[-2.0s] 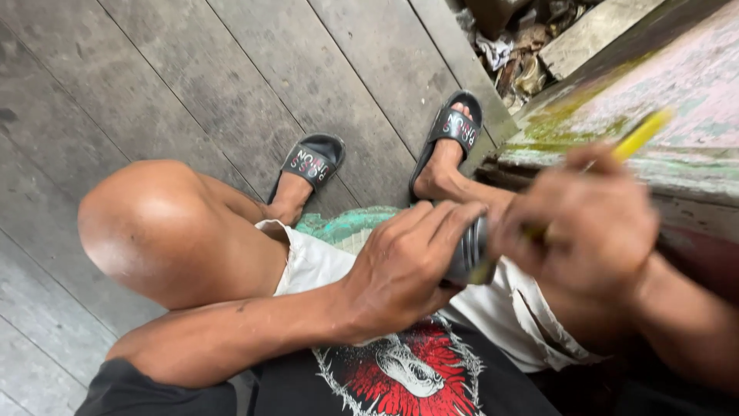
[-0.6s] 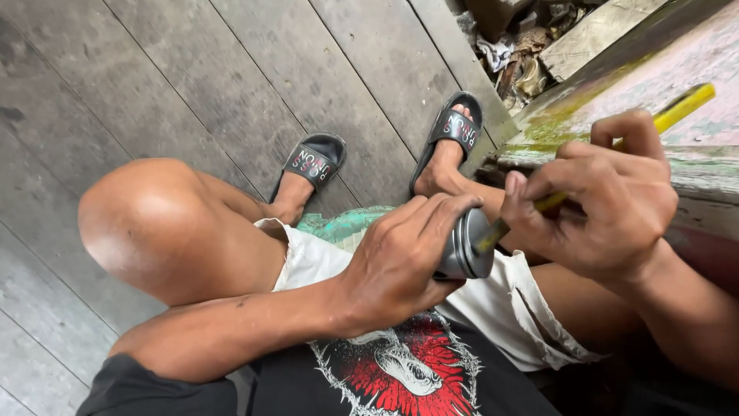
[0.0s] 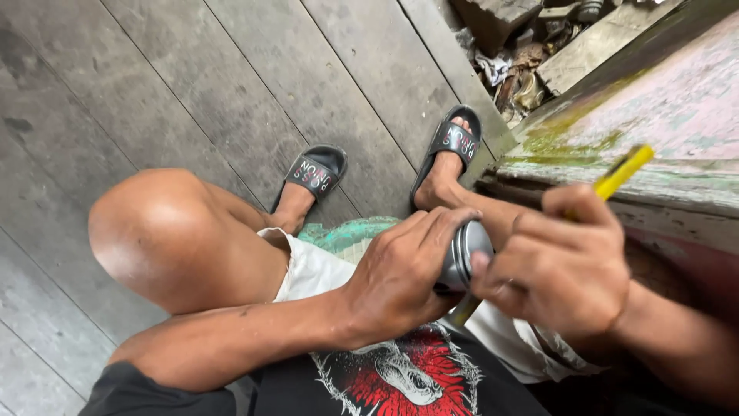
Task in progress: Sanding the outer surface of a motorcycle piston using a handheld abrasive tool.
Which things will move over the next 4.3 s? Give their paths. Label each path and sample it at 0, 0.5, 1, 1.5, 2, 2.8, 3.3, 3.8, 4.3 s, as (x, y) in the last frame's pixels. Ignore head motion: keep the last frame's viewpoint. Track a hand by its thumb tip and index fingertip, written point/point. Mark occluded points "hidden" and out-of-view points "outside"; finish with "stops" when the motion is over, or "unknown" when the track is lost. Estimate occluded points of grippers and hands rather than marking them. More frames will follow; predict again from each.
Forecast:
silver metal motorcycle piston: (465, 257) (467, 254) (442, 234) (419, 229) (429, 263) (443, 260) (449, 271) (444, 271) (444, 268)
yellow abrasive sanding stick: (554, 235) (597, 125) (552, 140) (539, 178) (507, 214) (541, 208) (545, 204) (540, 222) (533, 238)
left hand: (464, 280)/(474, 209) (470, 287)/(478, 205) (454, 276)/(458, 224) (432, 268)/(434, 215) (438, 306)/(432, 211) (451, 303)/(445, 209) (450, 307)/(455, 237) (449, 300)/(449, 223) (452, 286)/(446, 218)
right hand: (486, 233)/(499, 264) (559, 94)/(582, 86) (510, 156)/(512, 138) (486, 217)/(503, 198) (442, 240)/(470, 249) (481, 239)/(493, 273) (480, 224)/(502, 260) (486, 221)/(500, 266) (474, 237)/(487, 279)

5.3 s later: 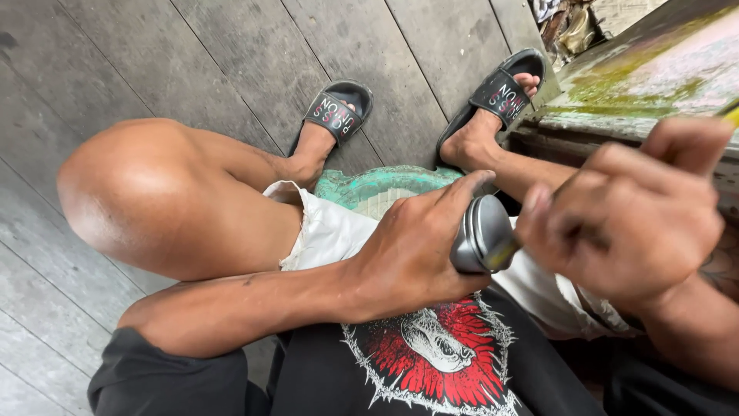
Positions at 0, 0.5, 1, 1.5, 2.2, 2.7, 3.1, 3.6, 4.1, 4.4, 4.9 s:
silver metal motorcycle piston: (482, 236) (481, 235) (487, 249) (496, 255) (497, 261) (489, 266) (486, 268) (489, 245) (496, 257) (492, 262) (492, 264)
yellow abrasive sanding stick: (618, 185) (607, 209) (628, 214) (634, 194) (645, 208) (612, 238) (612, 218) (615, 202) (666, 182) (646, 204) (615, 233)
left hand: (481, 270)/(484, 177) (505, 250)/(487, 174) (492, 279)/(504, 188) (492, 299)/(507, 197) (501, 310)/(518, 203) (495, 321)/(517, 220) (492, 319)/(516, 220) (498, 297)/(516, 209) (495, 316)/(522, 223) (496, 315)/(523, 220) (493, 322)/(524, 226)
right hand: (534, 185)/(546, 235) (539, 191)/(547, 250) (539, 219)/(556, 270) (561, 208)/(581, 266) (580, 202)/(603, 261) (543, 247)/(571, 308) (559, 221)/(587, 291) (541, 212)/(566, 268) (557, 226)/(585, 306) (561, 227)/(584, 284) (539, 270)/(558, 319)

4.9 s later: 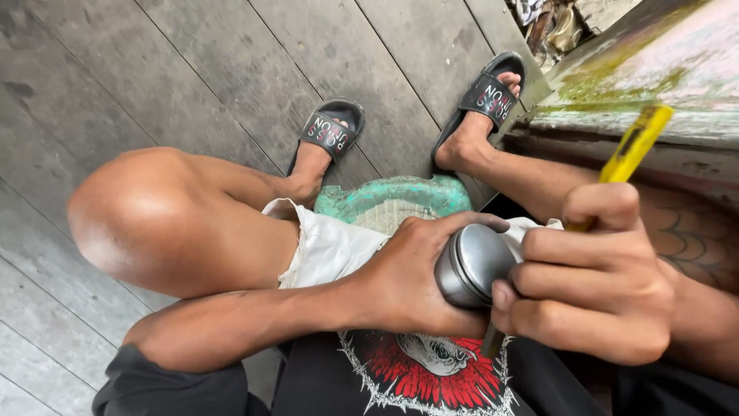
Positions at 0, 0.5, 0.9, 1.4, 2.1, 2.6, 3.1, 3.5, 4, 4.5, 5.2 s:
silver metal motorcycle piston: (475, 266) (473, 257) (475, 249) (483, 244) (485, 237) (478, 245) (477, 243) (478, 244) (479, 246) (484, 245) (490, 245)
yellow abrasive sanding stick: (577, 229) (586, 212) (577, 226) (611, 201) (621, 192) (609, 201) (597, 223) (614, 206) (606, 226) (619, 215) (619, 200)
left hand: (479, 323)/(503, 227) (480, 312)/(499, 219) (486, 278)/(486, 179) (493, 272)/(478, 164) (486, 276)/(474, 153) (488, 277)/(474, 158) (495, 261)/(469, 156) (487, 272)/(475, 156) (489, 278)/(474, 160) (478, 280)/(476, 160) (504, 262)/(477, 157)
right hand: (510, 268)/(532, 314) (508, 244)/(525, 292) (510, 230)/(532, 285) (526, 206)/(545, 282) (544, 186)/(565, 257) (542, 185)/(555, 253) (523, 208)/(535, 272) (539, 190)/(555, 259) (535, 208)/(552, 275) (536, 208)/(549, 275) (539, 200)/(553, 274)

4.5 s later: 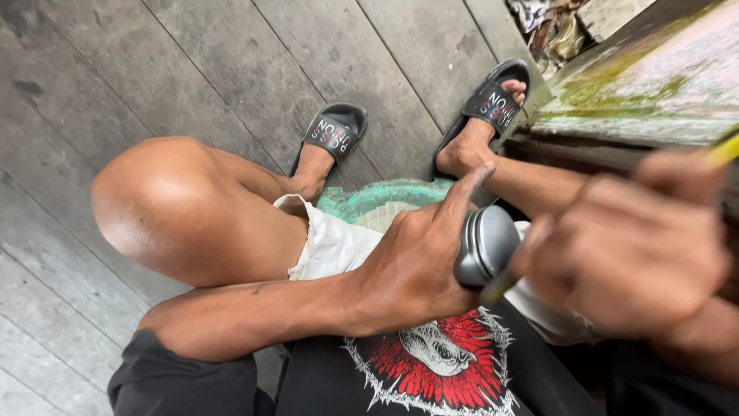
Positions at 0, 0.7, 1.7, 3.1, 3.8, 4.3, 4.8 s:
silver metal motorcycle piston: (485, 246) (492, 245) (482, 250) (487, 266) (490, 270) (490, 267) (482, 266)
yellow abrasive sanding stick: (618, 217) (618, 202) (614, 218) (620, 235) (635, 222) (636, 206) (623, 241)
left hand: (479, 280)/(479, 162) (505, 263)/(480, 159) (490, 278)/(482, 160) (492, 309)/(503, 187) (495, 321)/(503, 196) (493, 319)/(505, 194) (496, 306)/(497, 193)
right hand: (537, 209)/(549, 274) (541, 202)/(553, 274) (544, 193)/(558, 266) (539, 236)/(557, 299) (549, 248)/(571, 301) (563, 221)/(588, 280) (541, 240)/(567, 300)

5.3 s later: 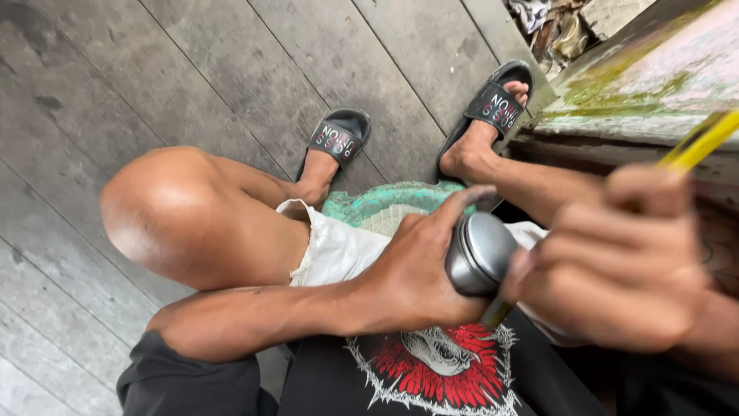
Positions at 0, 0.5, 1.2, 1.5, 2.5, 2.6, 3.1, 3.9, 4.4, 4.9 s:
yellow abrasive sanding stick: (612, 218) (613, 206) (592, 224) (613, 205) (570, 228) (561, 236) (593, 242) (603, 192) (617, 172) (614, 170)
left hand: (486, 291)/(489, 190) (488, 297)/(488, 186) (498, 279)/(481, 182) (487, 289)/(483, 184) (486, 285)/(478, 161) (487, 286)/(479, 163) (489, 293)/(483, 163) (499, 299)/(474, 215) (495, 294)/(496, 221) (491, 296)/(502, 208)
right hand: (522, 227)/(544, 287) (539, 195)/(561, 264) (518, 220)/(549, 287) (529, 208)/(558, 275) (503, 267)/(557, 269) (497, 270)/(549, 274) (513, 297)/(578, 297) (525, 211)/(563, 214) (534, 181)/(564, 170) (508, 200)/(538, 215)

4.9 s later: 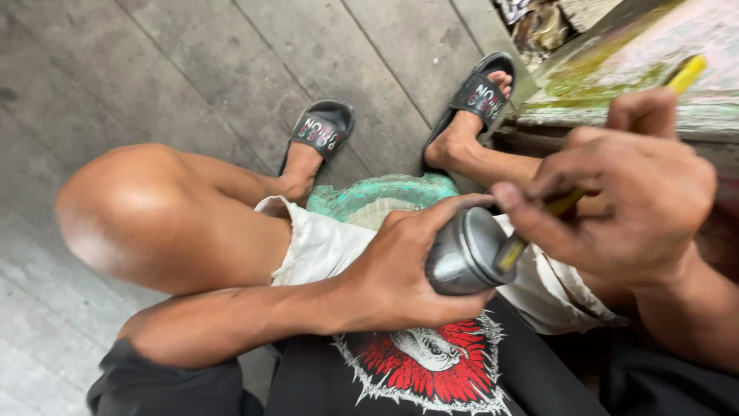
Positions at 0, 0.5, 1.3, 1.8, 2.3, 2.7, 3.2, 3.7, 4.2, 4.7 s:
silver metal motorcycle piston: (470, 252) (457, 249) (466, 246) (468, 245) (462, 243) stops
yellow abrasive sanding stick: (598, 165) (570, 180) (602, 175) (602, 174) (601, 180) (593, 193) (588, 195) (594, 194) (601, 181) (597, 186)
left hand: (479, 293)/(489, 204) (469, 292)/(483, 199) (466, 283)/(479, 186) (477, 275)/(474, 182) (469, 277)/(470, 182) (464, 275)/(467, 176) stops
right hand: (495, 196)/(524, 211) (490, 209)/(521, 235) (503, 189)/(526, 224) (499, 189)/(522, 224) (498, 190)/(526, 228) (495, 191)/(523, 228) (492, 190)/(522, 230) (489, 192)/(524, 230) (494, 185)/(528, 218) (493, 190)/(526, 228)

